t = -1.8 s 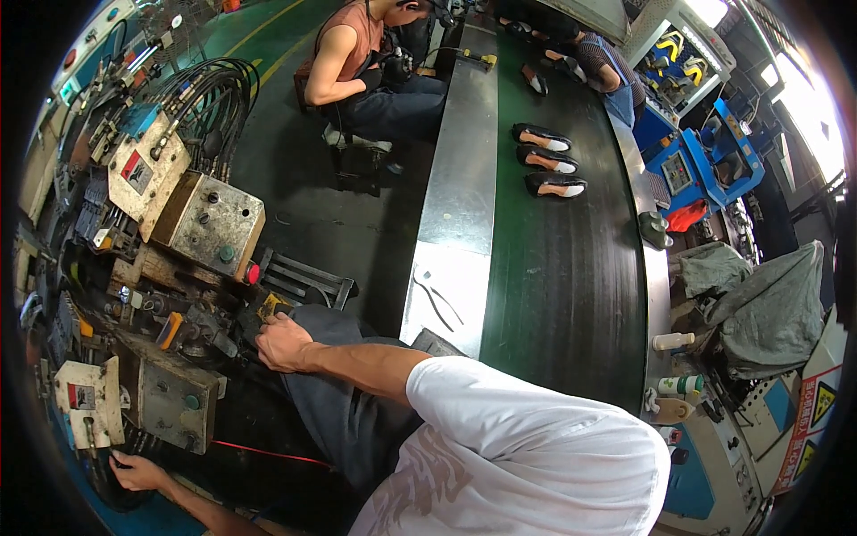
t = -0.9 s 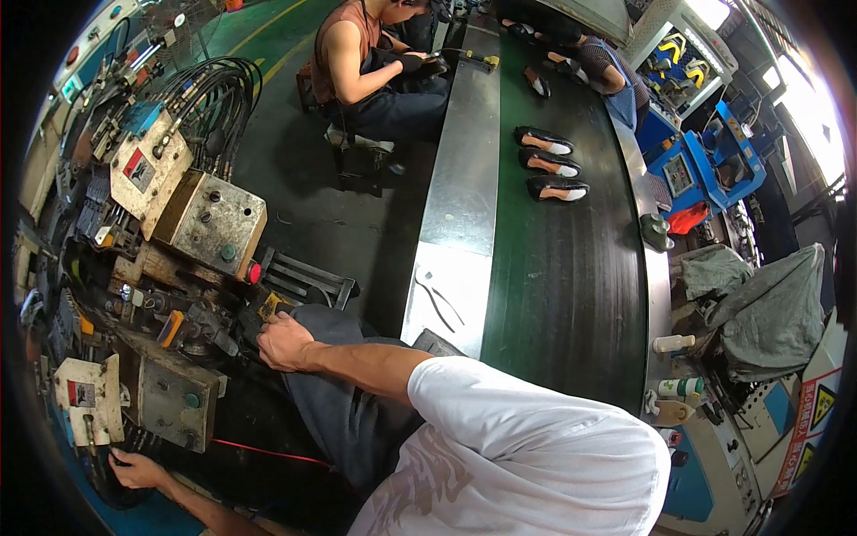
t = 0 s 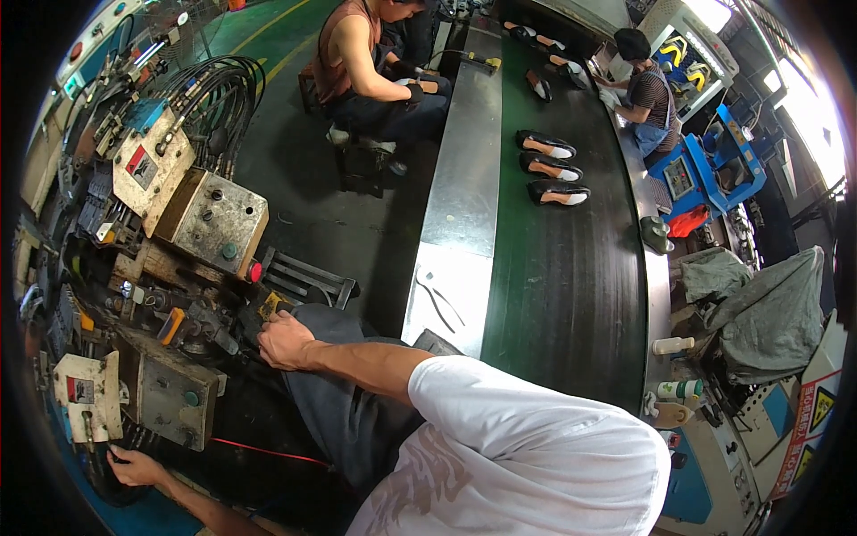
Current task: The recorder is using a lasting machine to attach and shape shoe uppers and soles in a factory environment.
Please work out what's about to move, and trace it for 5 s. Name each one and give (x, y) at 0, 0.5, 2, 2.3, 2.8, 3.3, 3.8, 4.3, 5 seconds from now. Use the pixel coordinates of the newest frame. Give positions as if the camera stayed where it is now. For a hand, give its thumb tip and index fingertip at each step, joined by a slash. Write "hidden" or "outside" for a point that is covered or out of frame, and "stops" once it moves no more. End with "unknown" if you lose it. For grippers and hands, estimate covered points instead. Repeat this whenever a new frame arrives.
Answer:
right hand: (264, 353)/(273, 345) (264, 352)/(273, 345) (263, 353)/(272, 347) (259, 361)/(267, 355) (261, 362)/(268, 354) (270, 342)/(273, 337) (273, 337)/(277, 331) (272, 348)/(276, 346) (272, 352)/(273, 347)

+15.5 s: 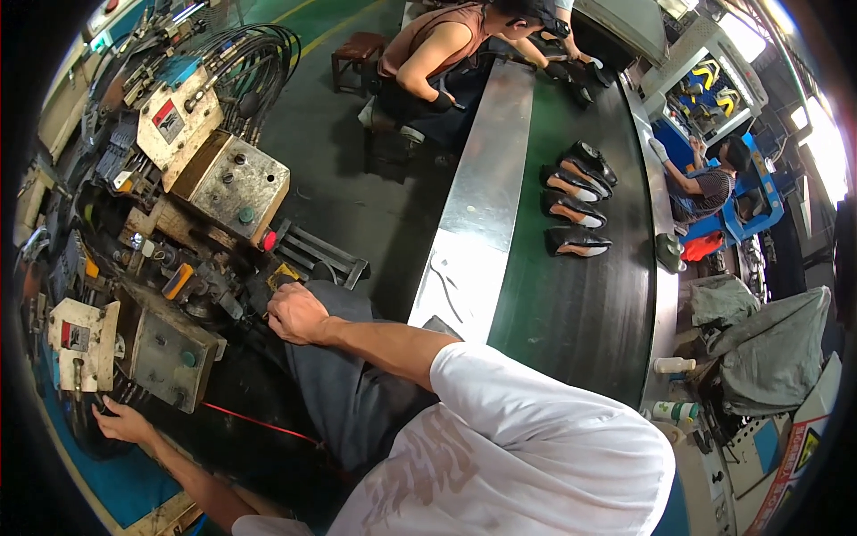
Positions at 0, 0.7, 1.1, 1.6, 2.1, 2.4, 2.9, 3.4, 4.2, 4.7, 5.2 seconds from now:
black shoe on a last with tan and white insole: (578, 243) (578, 243) (578, 243) (578, 243) (567, 273) (537, 286) (375, 331) (326, 369) (342, 335) (349, 330) (339, 336)
left hand: (102, 394)/(91, 401) (101, 385)/(89, 395) (98, 367)/(84, 374) (242, 404)/(245, 401) (235, 350)/(238, 345) (341, 301)/(345, 293) (328, 311)/(331, 292) (325, 397)/(287, 355) (301, 308)/(294, 297) (294, 305)/(293, 300) (288, 313)/(289, 311)
right hand: (274, 318)/(281, 316) (278, 320)/(280, 313) (456, 289)/(451, 273) (598, 267)/(603, 236) (561, 280)/(582, 254) (531, 287)/(541, 282) (384, 358)/(383, 298) (366, 375)/(334, 325) (363, 372)/(340, 315) (388, 366)/(350, 355) (375, 370)/(341, 360)

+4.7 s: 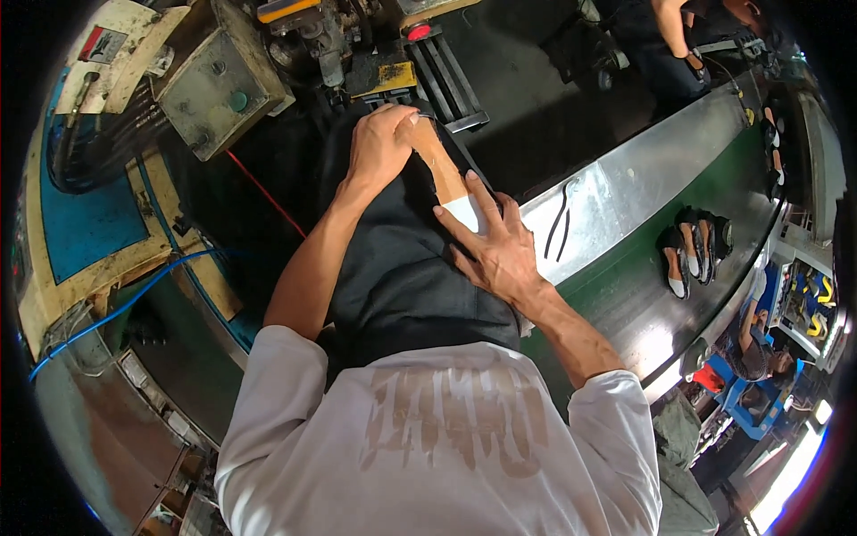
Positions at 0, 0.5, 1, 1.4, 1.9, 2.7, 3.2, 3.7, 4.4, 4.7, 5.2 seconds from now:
black shoe on a last with tan and white insole: (449, 184) (430, 181) (434, 174) outside outside outside outside hidden hidden hidden hidden
left hand: (411, 116)/(412, 109) (394, 118)/(395, 115) (365, 103)/(383, 106) (376, 101)/(375, 92) (347, 108)/(347, 98) (326, 117)/(326, 109) (335, 118)/(334, 109) (345, 112)/(345, 104) (95, 135)/(94, 130) (93, 145)/(92, 133) (92, 146)/(90, 136)
right hand: (462, 251)/(437, 214) (446, 245)/(422, 212) (451, 241)/(433, 200) (308, 31)/outside (270, 3)/outside outside outside unknown

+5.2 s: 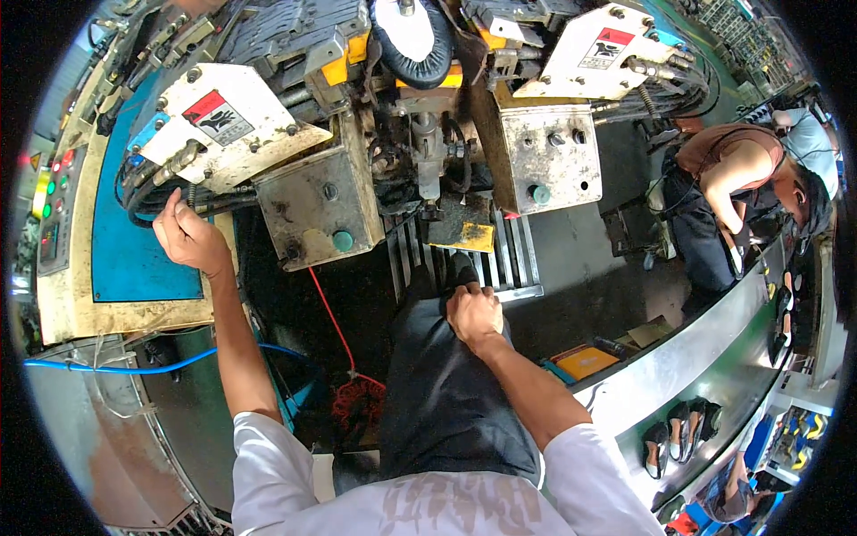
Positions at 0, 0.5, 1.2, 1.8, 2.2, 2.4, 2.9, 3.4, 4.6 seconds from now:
black shoe on a last with tan and white insole: (410, 36) (410, 36) (410, 36) (410, 36) (410, 36) (410, 36) (432, 162) (535, 422) (211, 412)
left hand: (178, 206)/(177, 190) (177, 207)/(178, 189) (177, 207)/(177, 190) (184, 203)/(182, 187) (296, 183)/(291, 164) (355, 99)/(369, 101) (406, 123)/(420, 123) (505, 372)/(487, 292) (242, 414)/(211, 402)
right hand: (453, 300)/(462, 299) (454, 301)/(463, 300) (455, 301)/(463, 299) (462, 298)/(469, 297) (454, 298)/(462, 294) (461, 297)/(469, 295) (474, 298)/(479, 296) (559, 313)/(575, 237) (499, 335)/(492, 324)

